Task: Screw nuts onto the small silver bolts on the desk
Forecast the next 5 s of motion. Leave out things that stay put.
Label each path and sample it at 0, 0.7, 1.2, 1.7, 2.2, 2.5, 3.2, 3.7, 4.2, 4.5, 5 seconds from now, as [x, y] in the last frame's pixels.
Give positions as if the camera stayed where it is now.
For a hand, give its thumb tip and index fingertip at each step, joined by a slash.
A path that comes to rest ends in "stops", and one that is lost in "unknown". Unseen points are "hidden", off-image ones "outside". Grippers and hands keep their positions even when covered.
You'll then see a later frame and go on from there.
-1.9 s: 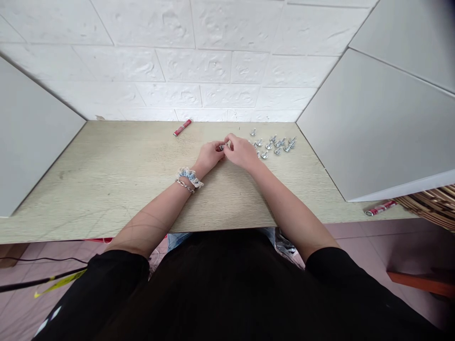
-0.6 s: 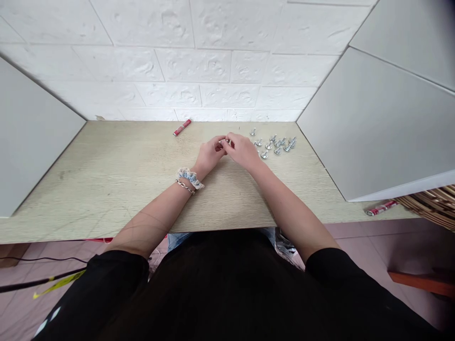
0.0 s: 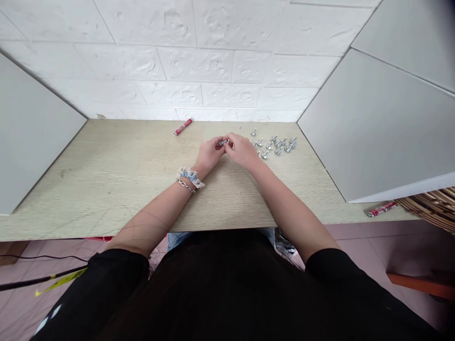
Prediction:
right hand: [227, 145]/[222, 144] [226, 144]/[225, 146] stops

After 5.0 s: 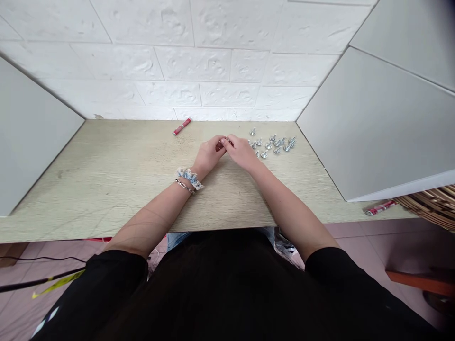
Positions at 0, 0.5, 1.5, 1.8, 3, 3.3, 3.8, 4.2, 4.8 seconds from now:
left hand: [225, 146]/[227, 141] [220, 137]/[224, 137] [218, 136]/[219, 151] [218, 135]/[219, 150] [218, 138]/[219, 151] [222, 139]/[222, 148] [225, 143]/[223, 142] [218, 135]/[220, 144] [221, 137]/[220, 146]
right hand: [222, 140]/[226, 149] [221, 127]/[225, 143] [221, 141]/[223, 147] [223, 146]/[220, 144] [221, 143]/[224, 149] [225, 138]/[227, 147] [226, 136]/[228, 145] [220, 141]/[224, 146] [222, 142]/[222, 143]

